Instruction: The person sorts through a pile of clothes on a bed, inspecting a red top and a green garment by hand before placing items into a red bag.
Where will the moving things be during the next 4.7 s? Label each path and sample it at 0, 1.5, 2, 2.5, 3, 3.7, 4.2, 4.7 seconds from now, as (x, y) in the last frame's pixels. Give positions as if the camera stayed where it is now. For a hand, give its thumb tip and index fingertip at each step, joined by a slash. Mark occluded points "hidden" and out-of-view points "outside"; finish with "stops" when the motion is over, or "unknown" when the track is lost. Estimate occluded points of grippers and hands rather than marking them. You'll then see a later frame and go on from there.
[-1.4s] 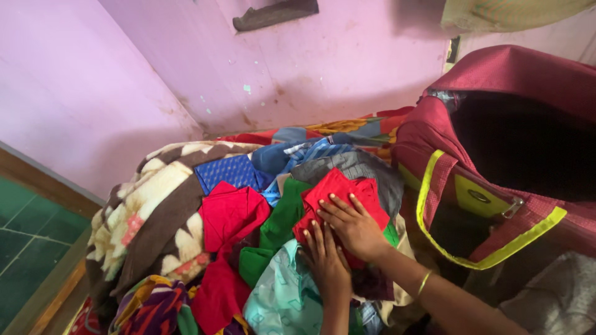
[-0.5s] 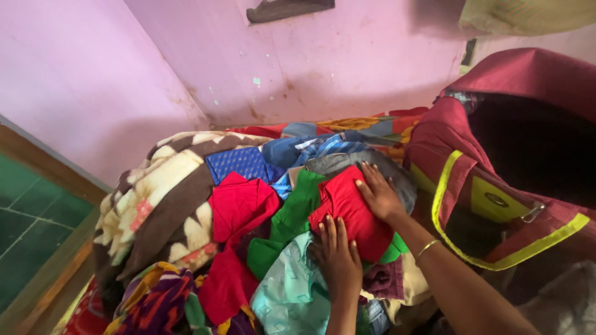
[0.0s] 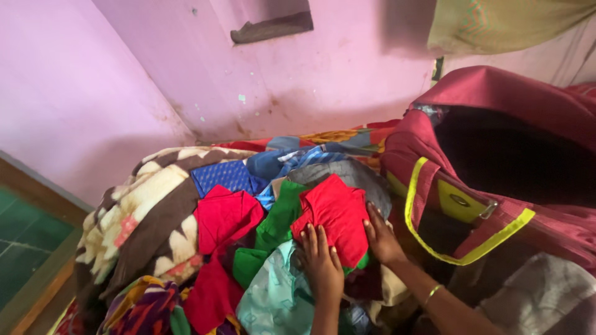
red top: (335, 218) (337, 222) (339, 235) (345, 248) (354, 270) (452, 200) (510, 156) (525, 193)
left hand: (333, 247)/(319, 227) (312, 248)/(307, 235) (312, 258)/(319, 247) (309, 269)/(323, 257) (305, 266)/(325, 254) (438, 192)/(407, 158) (482, 157)/(491, 140) (500, 178)/(510, 168)
right hand: (366, 223)/(370, 205) (331, 271)/(325, 251) (371, 250)/(354, 260) (366, 253)/(360, 243) (382, 272)/(368, 257) (492, 198)/(494, 166) (555, 156)/(544, 135) (558, 193)/(550, 185)

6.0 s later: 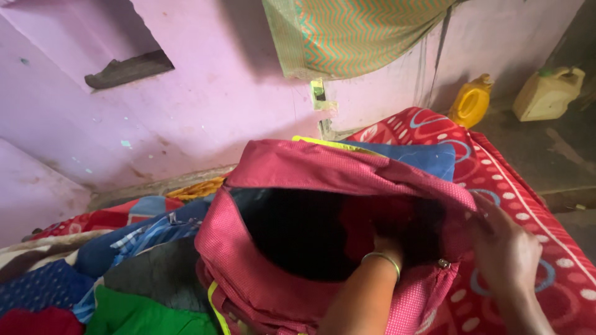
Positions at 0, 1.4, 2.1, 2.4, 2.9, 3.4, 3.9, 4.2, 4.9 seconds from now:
red top: (371, 223) (355, 238) stops
green garment: (149, 316) (149, 316) (149, 316) (149, 316) (144, 322) outside outside (183, 332) outside
red bag with yellow handles: (335, 237) (331, 199) stops
left hand: (423, 236)/(413, 218) outside outside outside outside outside outside outside outside
right hand: (468, 215)/(477, 193) outside outside outside/(123, 315) (160, 329)/(171, 314) outside outside/(197, 333) outside outside

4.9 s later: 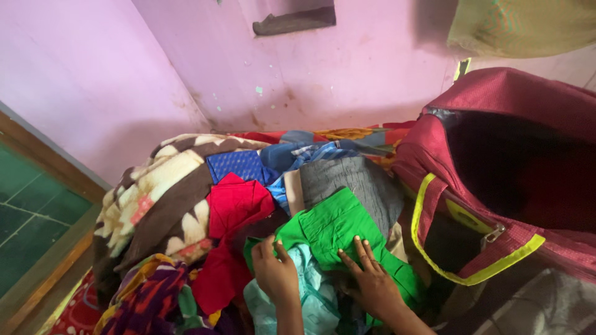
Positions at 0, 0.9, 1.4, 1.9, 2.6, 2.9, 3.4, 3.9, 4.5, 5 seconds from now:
green garment: (340, 228) (354, 233) (327, 242) (323, 269) (310, 223) (310, 223) (316, 222) (315, 227) (313, 220) (325, 217)
left hand: (278, 242)/(273, 238) (318, 246)/(313, 240) (273, 264)/(267, 255) (387, 303)/(381, 291) (278, 264)/(258, 240) (277, 253)/(263, 238) (308, 263)/(291, 244) (303, 256)/(290, 240) (367, 291)/(349, 252) (345, 273)/(335, 262)
right hand: (346, 290)/(338, 248) (344, 267)/(352, 224) (362, 264)/(360, 226) (357, 283)/(352, 255) (400, 200)/(405, 179) (381, 235)/(377, 223) (331, 274)/(321, 252) (321, 306)/(311, 302) (373, 256)/(352, 238) (376, 264)/(369, 248)

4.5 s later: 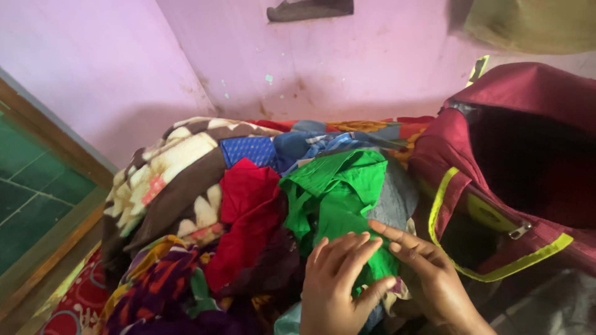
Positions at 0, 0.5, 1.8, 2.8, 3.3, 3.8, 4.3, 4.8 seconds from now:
green garment: (337, 205) (348, 203) (355, 209) (356, 211) (362, 215) stops
left hand: (392, 280)/(375, 239) (368, 260)/(360, 248) (330, 241)/(319, 231) (345, 239)/(344, 245) (349, 258)/(346, 236) (347, 258)/(336, 222) (344, 254)/(335, 223) (337, 250)/(326, 222)
right hand: (395, 246)/(373, 227) (395, 255)/(387, 239) (442, 230)/(433, 221) (434, 231)/(423, 226) (457, 219)/(451, 211) (456, 216)/(448, 211) (452, 217)/(443, 213) (445, 219)/(440, 215)

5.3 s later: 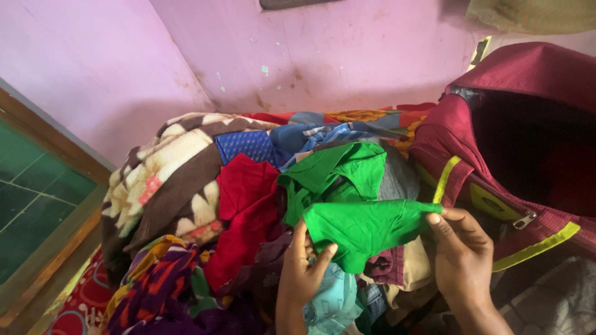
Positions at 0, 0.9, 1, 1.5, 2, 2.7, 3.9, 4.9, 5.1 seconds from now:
green garment: (349, 207) (349, 207) (349, 207) (348, 209) (344, 201) (338, 221) (344, 240) (362, 240) (362, 239)
left hand: (333, 245)/(315, 216) (329, 240)/(307, 216) (329, 238)/(308, 216) (316, 230)/(304, 218) (388, 247)/(379, 235) (298, 252)/(293, 246) (301, 228)/(294, 231) (302, 228)/(295, 227) (309, 236)/(302, 235)
right hand: (437, 220)/(436, 211) (431, 226)/(433, 218) (429, 228)/(431, 222) (410, 235)/(412, 222) (394, 244)/(388, 234) (360, 272)/(355, 257) (378, 234)/(382, 209) (432, 228)/(432, 223) (419, 226)/(420, 213)

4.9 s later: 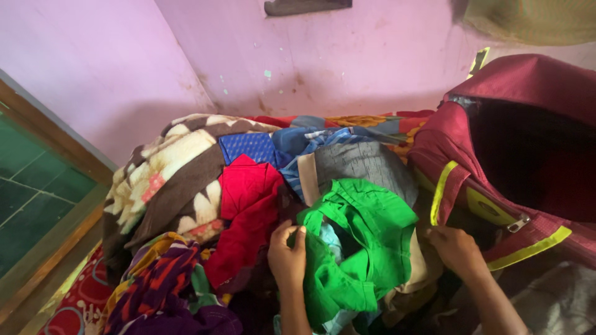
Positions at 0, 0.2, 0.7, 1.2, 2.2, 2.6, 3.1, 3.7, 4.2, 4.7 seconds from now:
green garment: (361, 242) (362, 241) (363, 245) (375, 253) (369, 260) (375, 266) (370, 265) (373, 269) (378, 272) (378, 275)
left hand: (302, 229)/(296, 228) (310, 237)/(303, 236) (314, 234)/(311, 228) (319, 232)/(315, 227) (339, 232)/(336, 230) (349, 233)/(346, 232) (341, 229)/(339, 228) (353, 236)/(350, 226) (372, 243)/(366, 227) (371, 245)/(368, 236)
right hand: (430, 231)/(431, 226) (418, 228)/(419, 217) (400, 228)/(405, 205) (451, 222)/(453, 212) (360, 233)/(367, 225) (389, 228)/(385, 230) (396, 229)/(391, 230) (395, 233)/(387, 231) (399, 238)/(396, 239) (402, 238)/(401, 237)

